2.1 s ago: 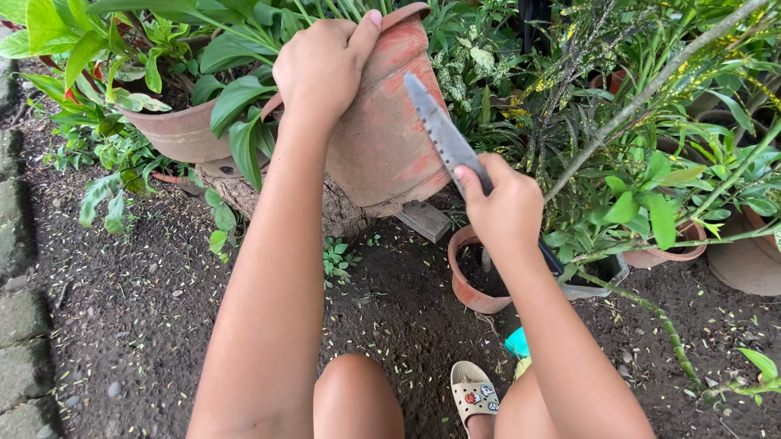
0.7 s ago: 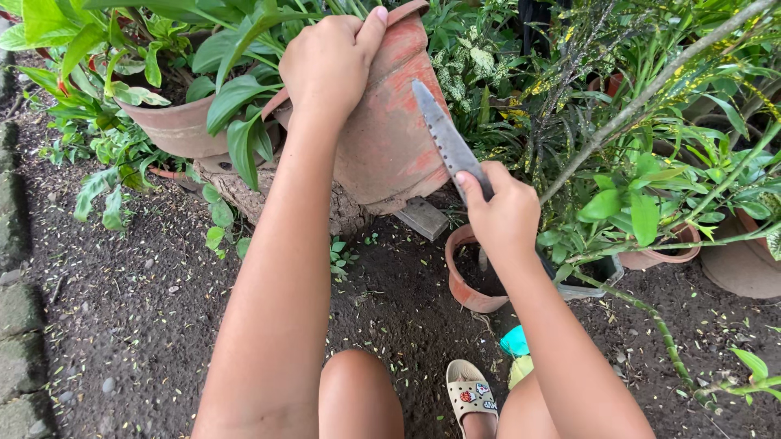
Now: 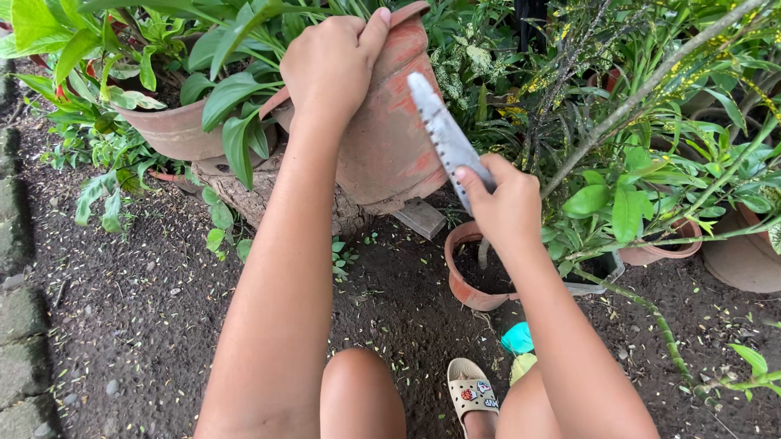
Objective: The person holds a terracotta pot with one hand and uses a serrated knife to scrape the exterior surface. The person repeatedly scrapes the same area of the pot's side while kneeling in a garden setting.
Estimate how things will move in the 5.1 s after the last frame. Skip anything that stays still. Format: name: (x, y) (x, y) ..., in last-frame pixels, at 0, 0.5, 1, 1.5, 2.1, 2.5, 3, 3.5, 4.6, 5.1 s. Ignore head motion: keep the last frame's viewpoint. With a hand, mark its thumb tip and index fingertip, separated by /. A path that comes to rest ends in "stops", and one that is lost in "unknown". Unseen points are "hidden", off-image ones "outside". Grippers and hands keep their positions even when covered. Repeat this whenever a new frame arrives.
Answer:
serrated knife with black handle: (476, 174) (463, 179) (488, 170) (484, 171) (480, 176) (474, 176) (463, 178) (485, 188) (469, 200) (466, 198)
left hand: (383, 10)/(362, 49) (384, 12)/(361, 54) (380, 12)/(360, 52) (380, 11)/(360, 52) (370, 13)/(353, 54) (368, 13)/(351, 52) (358, 11)/(340, 53) (351, 13)/(335, 55) (349, 19)/(335, 61) (354, 19)/(338, 60)
right hand: (457, 170)/(477, 160) (450, 175)/(469, 175) (466, 163)/(486, 167) (466, 163)/(489, 180) (462, 169)/(486, 185) (455, 172)/(481, 189) (448, 174)/(474, 189) (491, 160)/(495, 179) (453, 202)/(464, 162) (455, 200)/(461, 164)

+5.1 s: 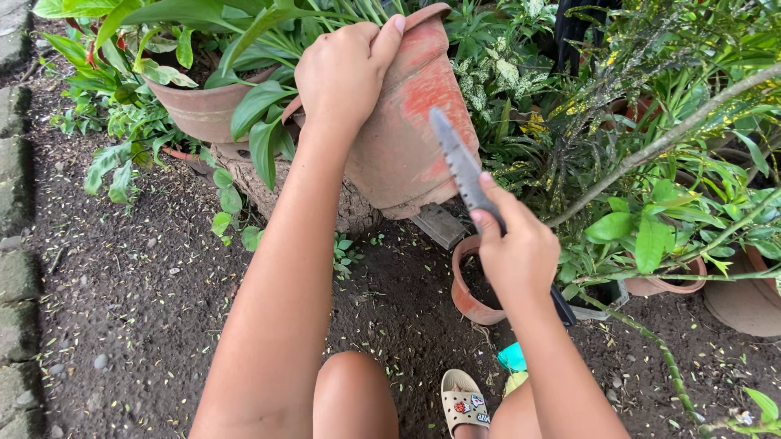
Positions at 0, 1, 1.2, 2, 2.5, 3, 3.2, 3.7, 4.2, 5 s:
serrated knife with black handle: (487, 212) (501, 211) (505, 207) (498, 206) (503, 199) (500, 198) (500, 208) (499, 214) (496, 224) (484, 234)
left hand: (399, 21)/(375, 60) (411, 19)/(380, 57) (411, 21)/(380, 60) (413, 21)/(382, 59) (410, 21)/(381, 60) (416, 20)/(385, 59) (413, 21)/(382, 62) (408, 19)/(379, 60) (394, 13)/(368, 52) (396, 14)/(371, 50)
right hand: (475, 213)/(487, 178) (485, 210)/(499, 173) (491, 206)/(504, 168) (482, 208)/(495, 171) (485, 199)/(500, 160) (485, 199)/(498, 160) (486, 207)/(499, 169) (485, 217)/(495, 182) (482, 225)/(493, 191) (471, 233)/(478, 204)

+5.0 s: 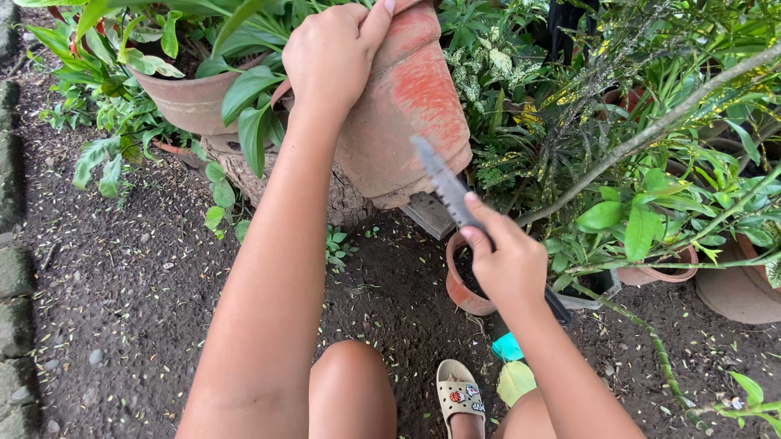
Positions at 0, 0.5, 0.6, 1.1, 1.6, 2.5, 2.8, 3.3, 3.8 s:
serrated knife with black handle: (478, 226) (482, 228) (493, 220) (486, 232) (499, 226) (502, 235) (517, 229) (506, 236) (513, 229)
left hand: (387, 4)/(363, 42) (388, 6)/(369, 27) (388, 6)/(370, 23) (392, 5)/(374, 23) (396, 4)/(376, 24) (400, 3)/(376, 19) (401, 5)/(370, 22) stops
right hand: (465, 226)/(472, 196) (472, 228)/(478, 197) (480, 223)/(489, 189) (477, 230)/(483, 197) (485, 224)/(494, 193) (488, 233)/(508, 212) (515, 206)/(527, 232) (496, 214)/(516, 233) (502, 208)/(523, 235)

